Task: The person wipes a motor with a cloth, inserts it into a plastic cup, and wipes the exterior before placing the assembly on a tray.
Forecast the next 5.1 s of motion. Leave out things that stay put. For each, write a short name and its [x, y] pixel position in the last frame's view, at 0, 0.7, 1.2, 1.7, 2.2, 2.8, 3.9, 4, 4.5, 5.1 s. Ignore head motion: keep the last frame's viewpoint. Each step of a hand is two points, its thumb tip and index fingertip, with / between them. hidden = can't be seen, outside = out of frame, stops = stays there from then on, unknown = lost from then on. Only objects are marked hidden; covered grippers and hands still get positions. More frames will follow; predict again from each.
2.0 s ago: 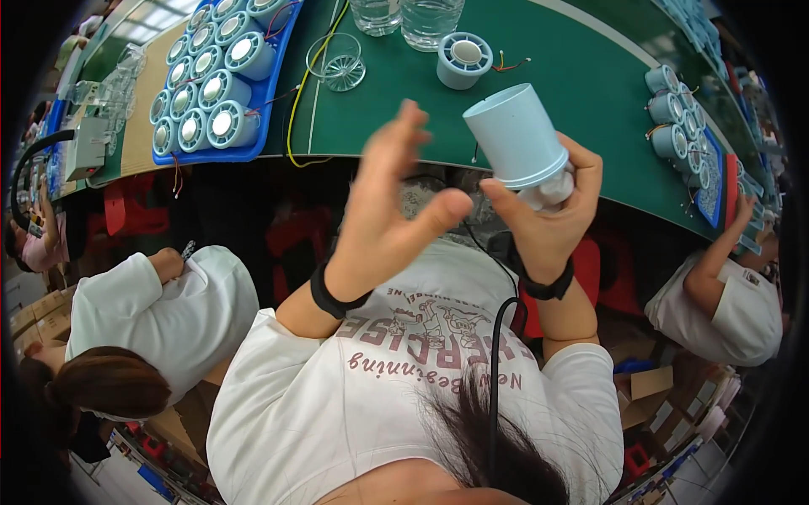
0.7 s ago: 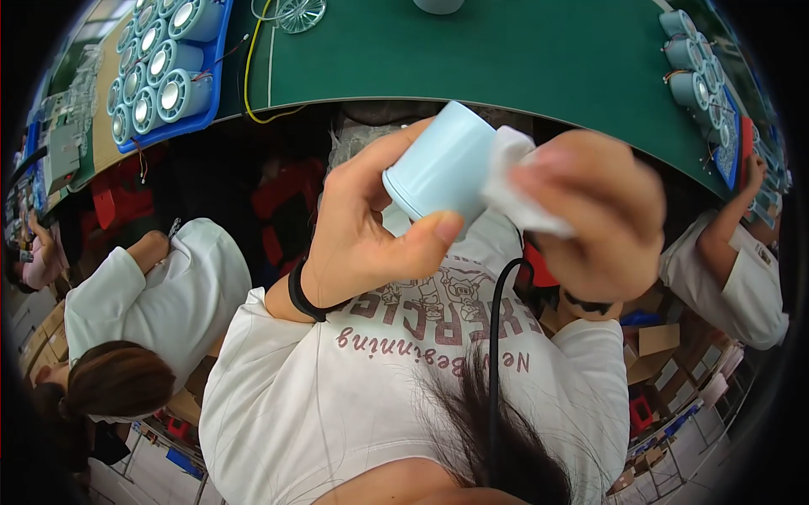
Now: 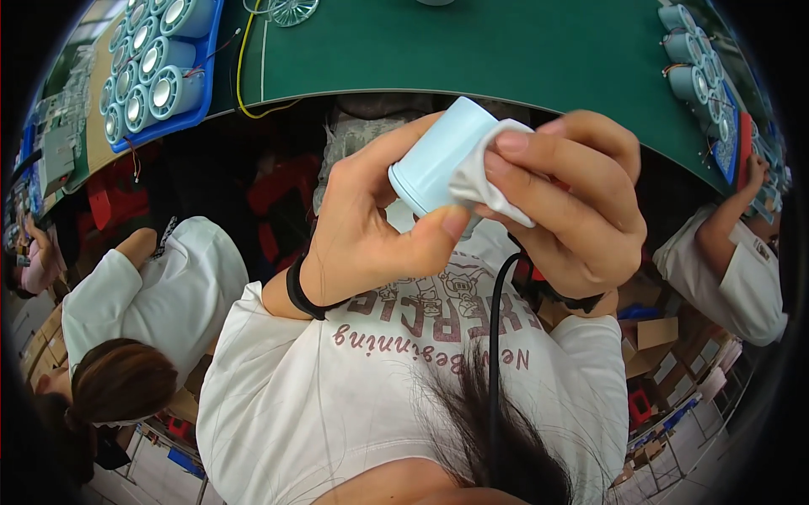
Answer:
light blue motor housing with wires: [445, 159] [439, 155] [316, 109] hidden hidden hidden hidden hidden hidden hidden
light blue motor housing with wires: outside outside outside outside outside hidden [462, 103] [465, 126] [480, 126] [470, 112]
crumpled white cloth: [490, 173] [554, 99] [559, 82] [534, 61] [536, 65] [537, 67] [541, 60] stops
left hand: [458, 211]/[450, 112] [426, 192]/[439, 114] [223, 111]/[362, 82] unknown
right hand: [504, 193]/[514, 149] [561, 87]/[565, 66] [572, 67]/[570, 52] [544, 43]/[542, 33] [545, 43]/[541, 34] [550, 46]/[542, 38] [549, 54]/[550, 42] stops

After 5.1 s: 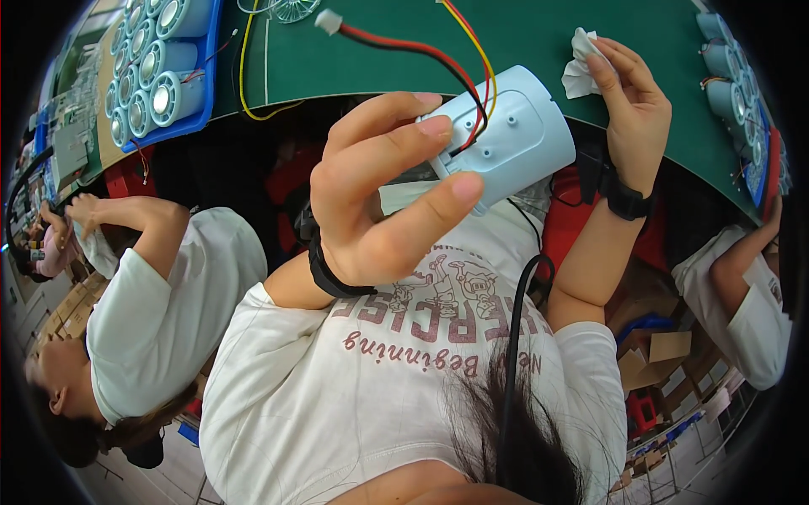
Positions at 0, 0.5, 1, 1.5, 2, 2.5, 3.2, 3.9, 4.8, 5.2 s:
crumpled white cloth: [582, 64] [593, 74] [599, 68] [597, 68] [601, 69] [613, 73] [641, 160] [541, 232] [747, 197] [718, 161]
clear plastic cup: [291, 8] [291, 8] [291, 8] [291, 8] [291, 8] outside [476, 143] [543, 198] [343, 56] [411, 112]
right hand: [593, 61]/[593, 43] [599, 78]/[599, 59] [596, 69]/[596, 54] [596, 70]/[596, 52] [601, 72]/[600, 54] [621, 71]/[618, 49] [612, 138]/[638, 117] [542, 244]/[538, 187] [738, 198]/[741, 177] [711, 169]/[713, 130]

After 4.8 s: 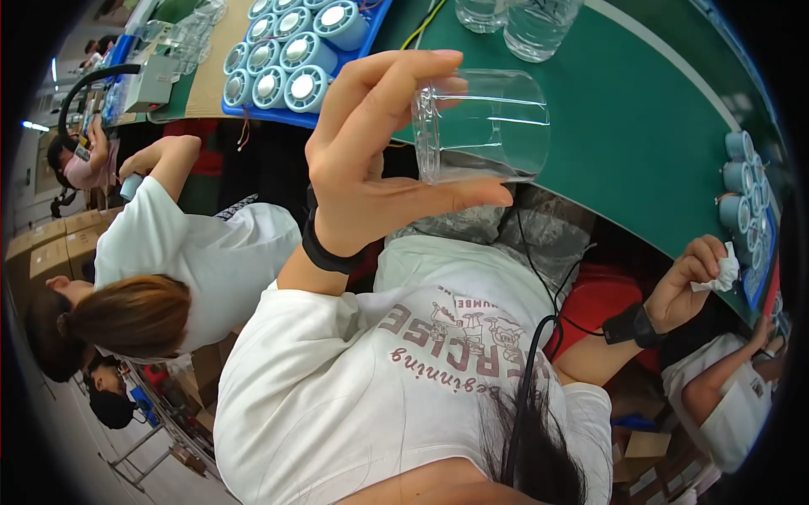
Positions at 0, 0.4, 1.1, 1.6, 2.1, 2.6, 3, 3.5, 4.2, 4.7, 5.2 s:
crumpled white cloth: [720, 269] [696, 238] [542, 244] [534, 235] [665, 204] [589, 111] [565, 102] stops
clear plastic cup: [482, 126] [511, 162] [539, 237] [541, 231] [366, 87] [220, 27] hidden hidden hidden hidden hidden
light blue motor in clear cup: hidden hidden hidden hidden hidden outside outside outside [699, 53] [703, 112] [696, 154]
left hand: [497, 196]/[441, 51] [517, 246]/[485, 87] [537, 292]/[545, 165] [548, 274]/[555, 162] [385, 117]/[321, 30] [226, 19]/[195, 24] [247, 34]/[228, 31] [354, 14]/outside [614, 133]/[655, 62] [633, 189]/[644, 79] [639, 134]/[641, 161]
right hand: [717, 277]/[722, 260] [697, 255]/[704, 224] [536, 259]/[534, 233] [528, 251]/[530, 222] [660, 206]/[658, 211] [600, 90]/[597, 86] [645, 58]/[638, 36] outside [692, 142]/[699, 51] [700, 227]/[688, 95] [689, 205]/[675, 156]

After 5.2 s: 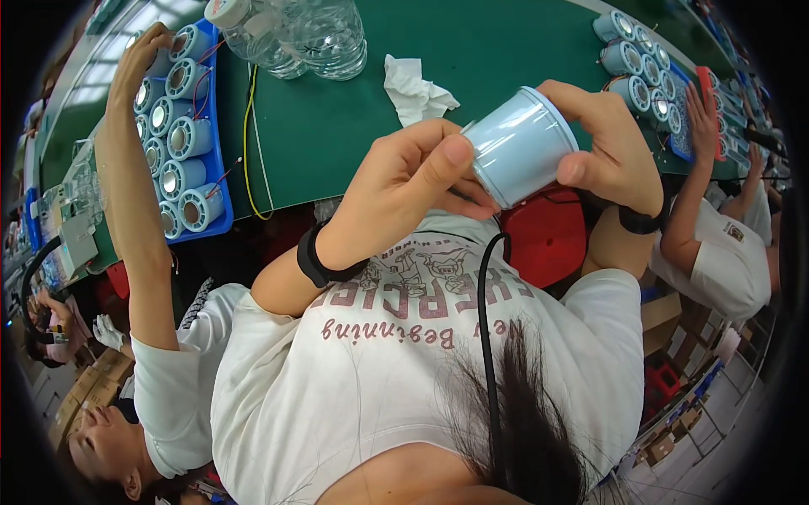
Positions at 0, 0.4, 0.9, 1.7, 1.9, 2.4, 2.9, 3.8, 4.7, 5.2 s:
light blue motor in clear cup: [520, 148] [506, 110] [587, 26] [595, 27] stops
light blue motor in clear cup: hidden hidden hidden hidden hidden hidden hidden outside outside [520, 16]
left hand: [460, 143]/[487, 142] [452, 125]/[478, 134] [459, 171]/[468, 132] [376, 147]/[365, 120] [374, 138]/[364, 110] [374, 186]/[381, 164] [354, 203]/[344, 195] [389, 232]/[392, 223] [383, 164]/[386, 160] [401, 172]/[395, 149]
right hand: [539, 180]/[525, 115] [518, 85]/[535, 108] [575, 17]/[610, 38] [526, 61]/[507, 50] [550, 68]/[529, 53] [570, 84]/[555, 63] [569, 85]/[557, 64] [563, 91]/[554, 74] outside [543, 56]/outside

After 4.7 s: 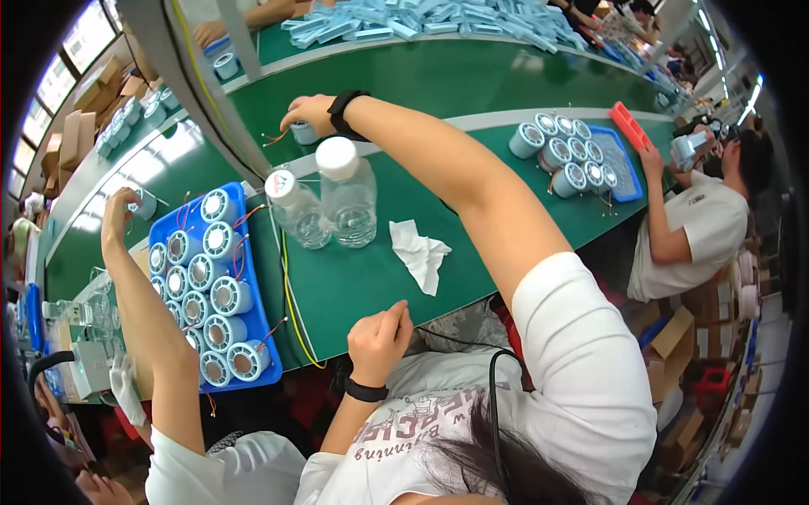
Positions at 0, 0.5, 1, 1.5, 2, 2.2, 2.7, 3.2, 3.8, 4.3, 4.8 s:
light blue motor in clear cup: [305, 129] [483, 180] [539, 294] [529, 306] [512, 238] [537, 167] stops
left hand: [402, 309]/[405, 305] [423, 309]/[419, 292] [511, 326]/[509, 286] [486, 303]/[508, 298] [468, 291]/[500, 292] [459, 299]/[485, 286] [488, 306]/[496, 284] [519, 331]/[526, 312] [519, 364]/[541, 343] [564, 332]/[593, 323] [534, 389]/[560, 358]
right hand: [324, 128]/[283, 120] [500, 194]/[471, 147] [556, 324]/[533, 253] [556, 329]/[520, 256] [518, 267]/[521, 219] [524, 184]/[545, 167] [523, 177]/[557, 159] [504, 226]/[525, 203] [557, 266]/[571, 255] [558, 356]/[565, 361] [598, 402]/[605, 407]

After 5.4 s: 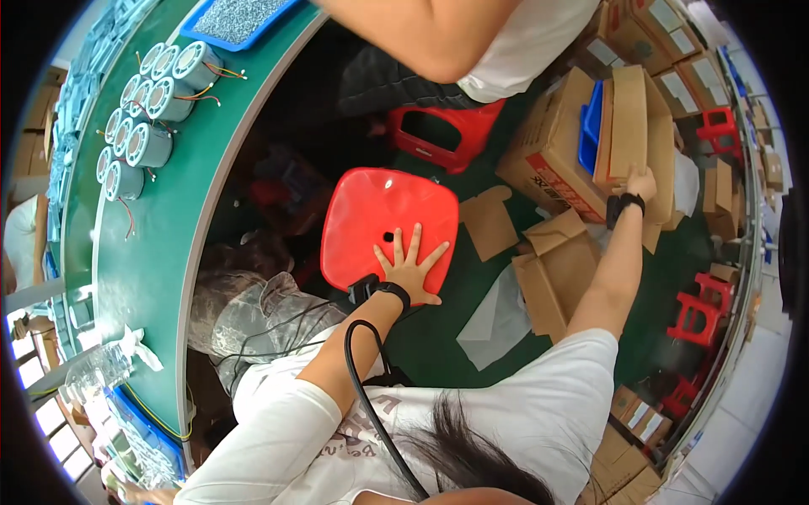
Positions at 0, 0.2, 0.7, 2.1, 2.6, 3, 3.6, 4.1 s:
crumpled white cloth: [139, 348] [139, 348] [139, 348] [139, 348] [139, 348] [139, 348] [130, 377] [129, 395]
light blue motor in clear cup: hidden hidden hidden [65, 333] [86, 231] [84, 354] [114, 373] [121, 394]
open cardboard box: [635, 136] [670, 184] [473, 324] [166, 435] stops
left hand: [438, 306]/[448, 245] [439, 303]/[448, 243] [371, 275]/[353, 226] [149, 399]/[131, 396] [183, 353]/[154, 340] [186, 359]/[152, 348] [158, 373]/[122, 371] [155, 404]/[117, 404]
right hand: [632, 163]/[642, 166] [650, 222]/[658, 224] [538, 384]/[549, 378] [78, 304]/[68, 289] [97, 233]/[77, 220] [102, 335]/[77, 316] [128, 361]/[109, 325] [121, 386]/[116, 344]

